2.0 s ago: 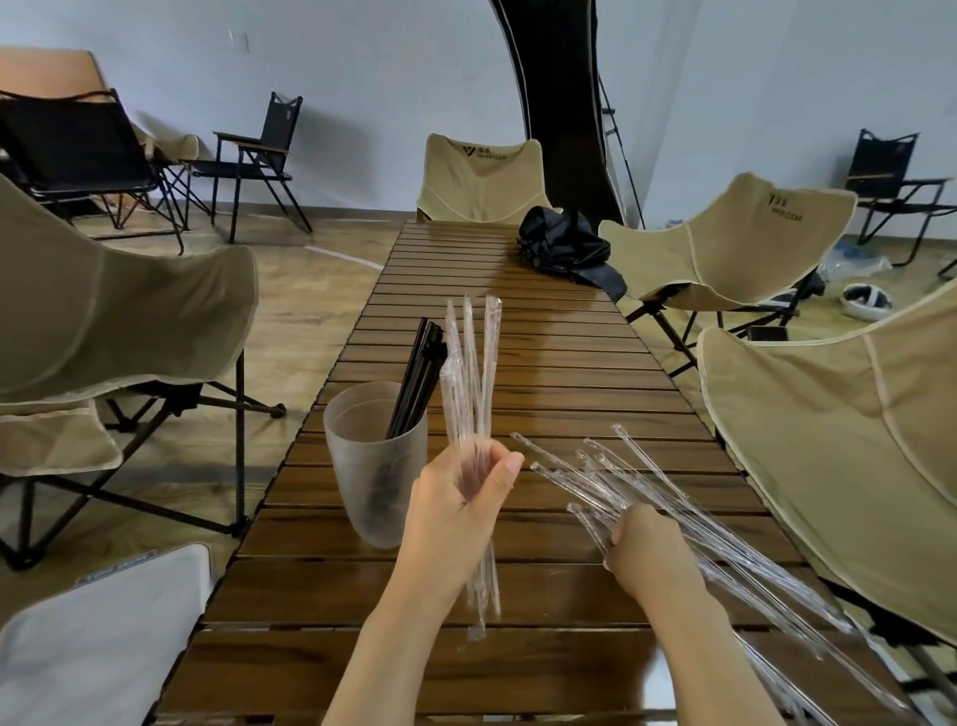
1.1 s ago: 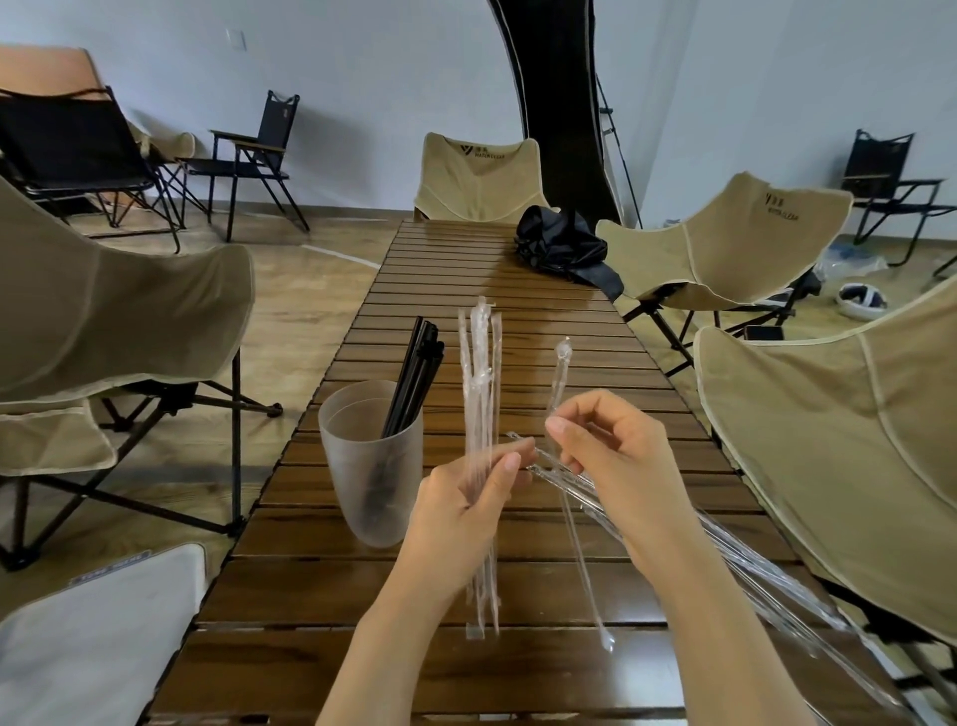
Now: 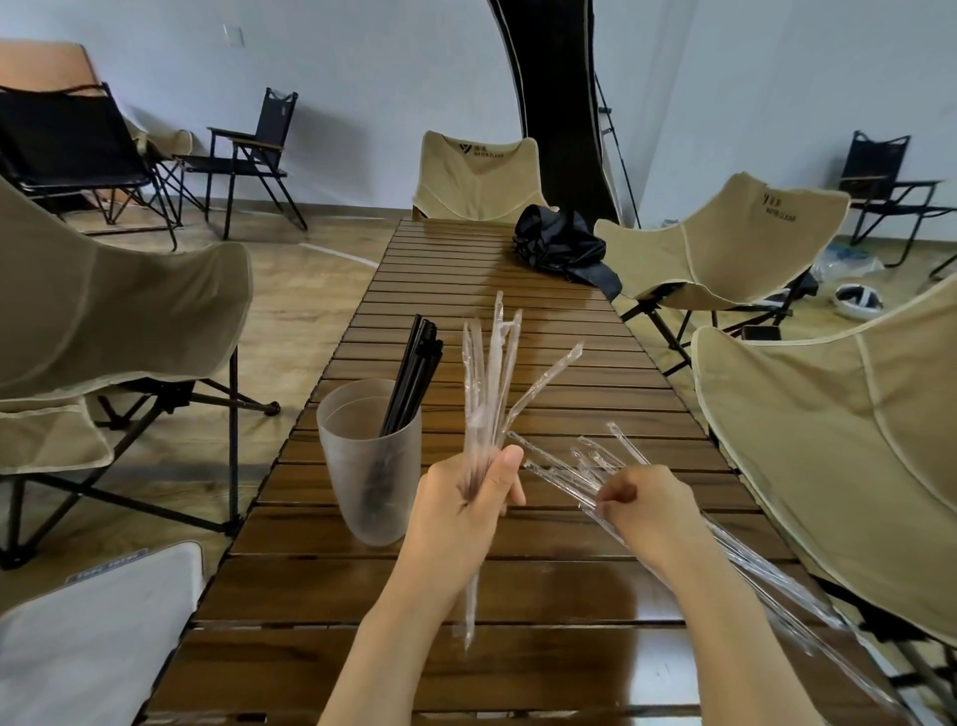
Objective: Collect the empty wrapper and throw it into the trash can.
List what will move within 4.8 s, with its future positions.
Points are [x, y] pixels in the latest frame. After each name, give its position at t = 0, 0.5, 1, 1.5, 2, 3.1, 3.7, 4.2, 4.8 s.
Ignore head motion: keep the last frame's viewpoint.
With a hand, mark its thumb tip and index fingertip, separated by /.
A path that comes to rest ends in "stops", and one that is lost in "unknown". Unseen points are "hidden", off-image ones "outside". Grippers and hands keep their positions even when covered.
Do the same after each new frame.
bunch of clear straw wrappers: [481, 457] [515, 453] [516, 446] [504, 444] [515, 442] [492, 443] [472, 443] [485, 443] [480, 439]
clear straw wrapper: hidden hidden [642, 586] [586, 514] [586, 487] hidden hidden hidden hidden
clear straw wrapper: hidden hidden hidden hidden hidden [610, 564] [568, 433] [511, 473] hidden
left hand: [517, 455]/[525, 498] [547, 448]/[570, 462] [544, 451]/[557, 463] [533, 452]/[547, 450] [548, 463]/[549, 429] [522, 448]/[549, 479] [502, 445]/[503, 410] [519, 455]/[531, 450] [509, 449]/[519, 442]
right hand: [603, 505]/[595, 503] [621, 538]/[617, 532] [599, 536]/[589, 524] [553, 457]/[549, 446] [583, 413]/[575, 389] [602, 542]/[595, 537] [561, 451]/[557, 446] [513, 482]/[525, 458] [610, 530]/[612, 514]

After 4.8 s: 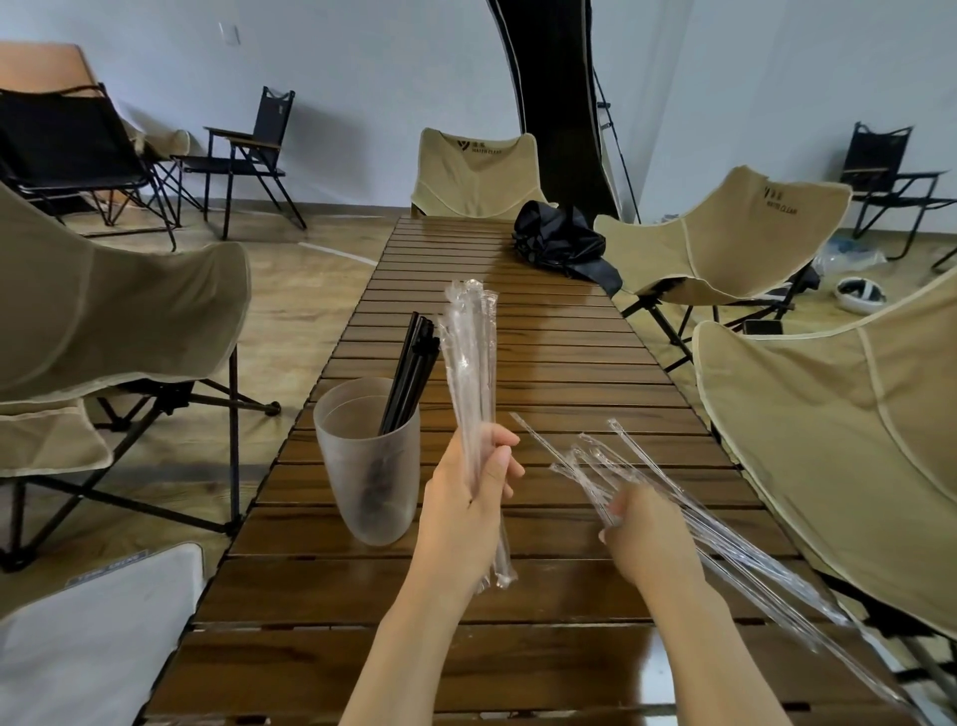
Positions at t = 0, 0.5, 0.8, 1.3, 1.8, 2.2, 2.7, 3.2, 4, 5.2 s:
bunch of clear straw wrappers: [478, 437] [482, 439] [482, 439] [473, 434] [475, 438] [480, 443] [483, 439] [506, 436] [502, 445] [515, 448]
clear straw wrapper: [621, 516] [623, 525] [579, 477] [540, 463] [508, 487] [499, 503] hidden hidden hidden hidden
clear straw wrapper: hidden [608, 585] [608, 585] [608, 585] [608, 585] [608, 585] [608, 585] [608, 585] [617, 566] [538, 452]
left hand: [508, 447]/[518, 441] [510, 444]/[526, 453] [510, 453]/[525, 448] [501, 446]/[516, 450] [527, 453]/[510, 446] [504, 447]/[514, 429] [519, 446]/[534, 452] [544, 455]/[539, 445] [534, 461]/[543, 449] [552, 479]/[550, 470]
right hand: [612, 528]/[613, 511] [597, 503]/[596, 518] [578, 475]/[573, 483] [538, 466]/[537, 470] [511, 494]/[505, 487] [509, 499]/[499, 511] [495, 537]/[500, 536] [496, 518]/[495, 508] [597, 540]/[605, 519] [530, 443]/[514, 436]

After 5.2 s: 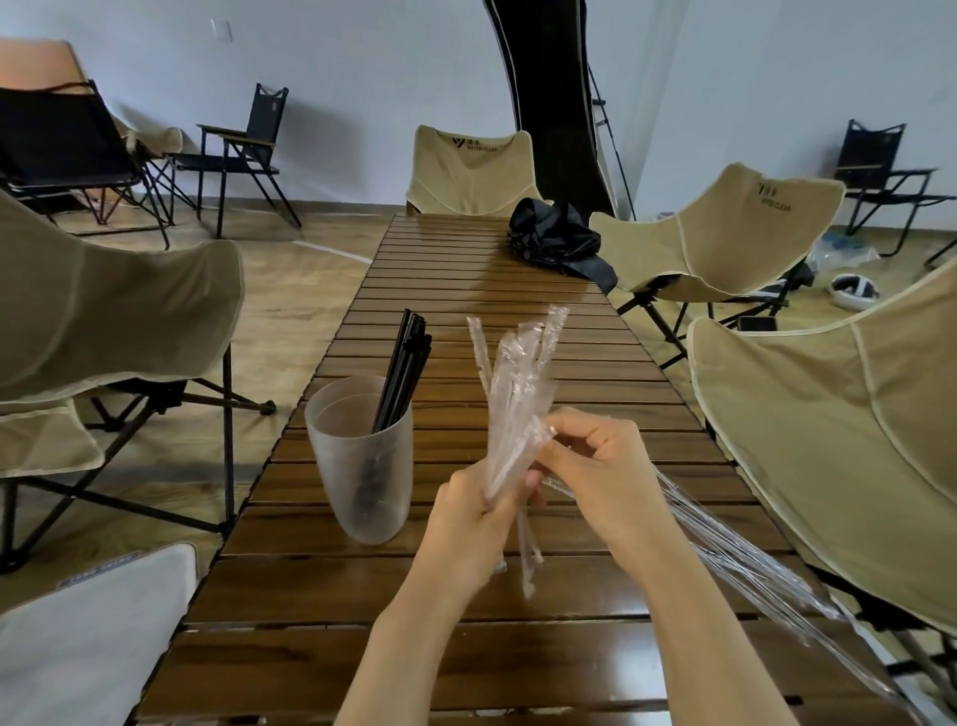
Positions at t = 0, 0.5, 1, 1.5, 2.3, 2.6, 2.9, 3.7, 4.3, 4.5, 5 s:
bunch of clear straw wrappers: [508, 445] [481, 440] [489, 439] [496, 439] [525, 446] [494, 449] [487, 447] [503, 447] stops
clear straw wrapper: hidden [640, 532] [633, 567] [575, 497] [525, 523] hidden hidden hidden hidden hidden hidden
clear straw wrapper: hidden hidden hidden hidden hidden hidden [674, 532] [640, 534] [616, 554] [612, 542] [550, 496]
left hand: [545, 476]/[543, 467] [512, 451]/[509, 437] [517, 459]/[526, 456] [528, 462]/[525, 449] [539, 473]/[547, 487] [515, 463]/[547, 467] [520, 455]/[542, 459] [525, 464]/[545, 465] [525, 459]/[543, 459] [527, 461]/[545, 460] [538, 471]/[539, 456]
right hand: [523, 439]/[507, 432] [560, 518]/[569, 482] [593, 524]/[572, 516] [547, 436]/[544, 431] [546, 418]/[536, 406] [603, 521]/[611, 496] [605, 528]/[609, 512] [621, 526]/[607, 508] [625, 530]/[632, 498] [633, 533]/[636, 518] [557, 481]/[542, 473]

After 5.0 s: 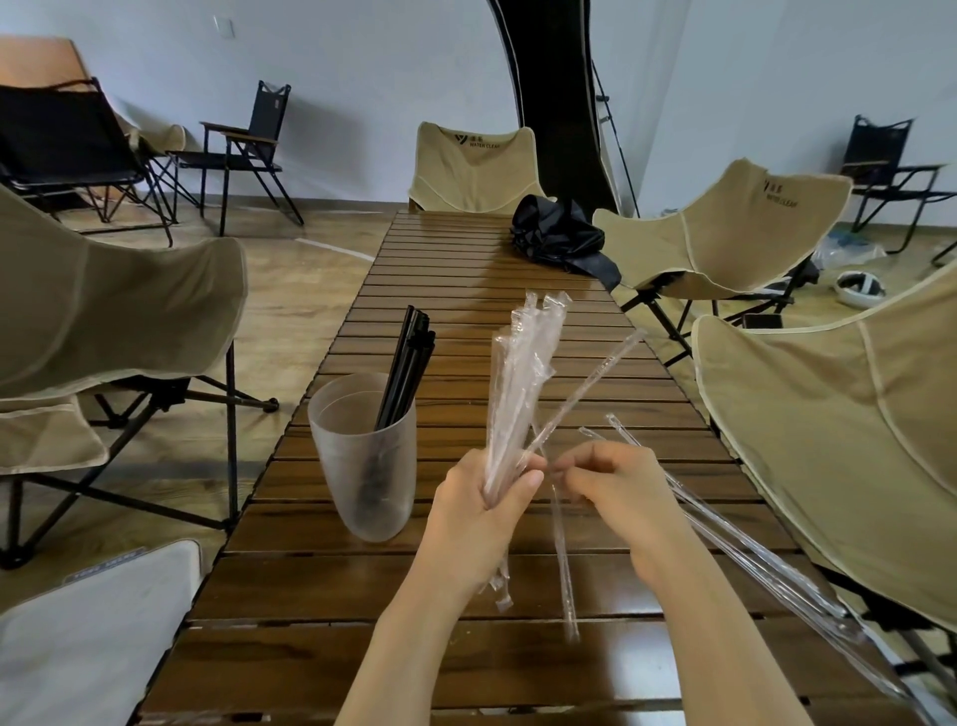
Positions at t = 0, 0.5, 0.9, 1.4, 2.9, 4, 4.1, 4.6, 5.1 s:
bunch of clear straw wrappers: [505, 446] [511, 448] [486, 448] [483, 446] [490, 449] [479, 445] [477, 444] [491, 448] [496, 448]
clear straw wrapper: [555, 494] [527, 448] hidden hidden hidden hidden hidden hidden hidden
clear straw wrapper: hidden hidden hidden [739, 564] [540, 467] hidden hidden hidden hidden
clear straw wrapper: hidden hidden hidden hidden [604, 550] [603, 562] [596, 553] [533, 469] hidden
left hand: [542, 469]/[543, 454] [558, 476]/[554, 460] [511, 453]/[535, 440] [529, 466]/[520, 474] [554, 471]/[526, 477] [520, 446]/[526, 453] [520, 446]/[518, 461] [546, 463]/[517, 464] [531, 459]/[531, 468]
right hand: [561, 479]/[546, 471] [527, 459]/[523, 456] [555, 456]/[557, 458] [561, 500]/[571, 491] [541, 453]/[532, 428] [578, 540]/[565, 521] [564, 527]/[556, 517] [536, 442]/[533, 438] [536, 439]/[525, 440]

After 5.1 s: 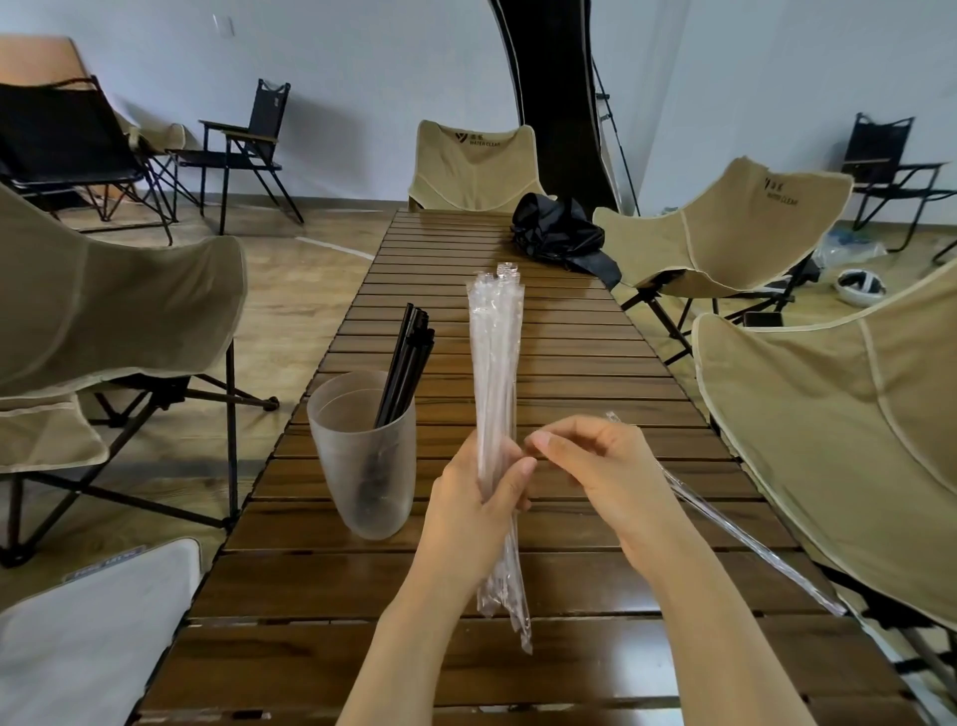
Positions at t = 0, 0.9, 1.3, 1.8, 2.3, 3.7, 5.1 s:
clear straw wrapper: [703, 509] [671, 506] [663, 514] [623, 525] [572, 485] hidden hidden
clear straw wrapper: [712, 512] [712, 512] [712, 512] [712, 512] [712, 512] [712, 512] [570, 474]
left hand: [530, 457]/[530, 466] [523, 447]/[533, 469] [523, 449]/[531, 463] [524, 452]/[532, 465] [524, 452]/[530, 466] [503, 444]/[519, 451] [514, 440]/[524, 442]
right hand: [535, 437]/[524, 438] [612, 515]/[655, 497] [620, 523]/[636, 513] [598, 523]/[581, 507] [584, 506]/[569, 484] [584, 480]/[592, 451] [567, 470]/[549, 441]

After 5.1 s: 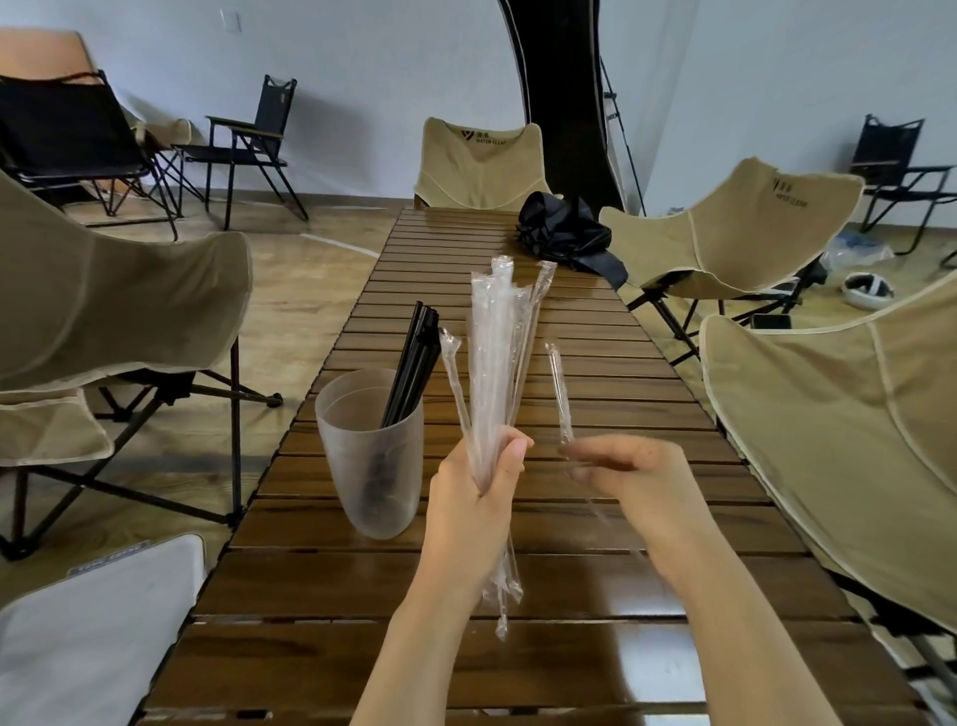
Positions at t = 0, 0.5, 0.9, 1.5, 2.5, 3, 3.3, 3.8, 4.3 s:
bunch of clear straw wrappers: [489, 445] [502, 447] [525, 452] [543, 463] [527, 472] [527, 474] [528, 469] stops
clear straw wrapper: [579, 476] [524, 442] hidden hidden hidden hidden hidden hidden hidden
left hand: [524, 440]/[533, 443] [557, 464]/[545, 435] [562, 461]/[564, 486] [590, 524]/[592, 491] [548, 537]/[546, 461] [537, 538]/[531, 502] [536, 527]/[529, 509] [540, 528]/[535, 495] [547, 551]/[545, 516]
right hand: [575, 472]/[558, 442] [530, 450]/[532, 410] [523, 453]/[531, 358] [498, 451]/[493, 401] [498, 490]/[474, 449] [524, 511]/[489, 476] [525, 503]/[485, 487] [525, 501]/[487, 493] [512, 534]/[477, 480]

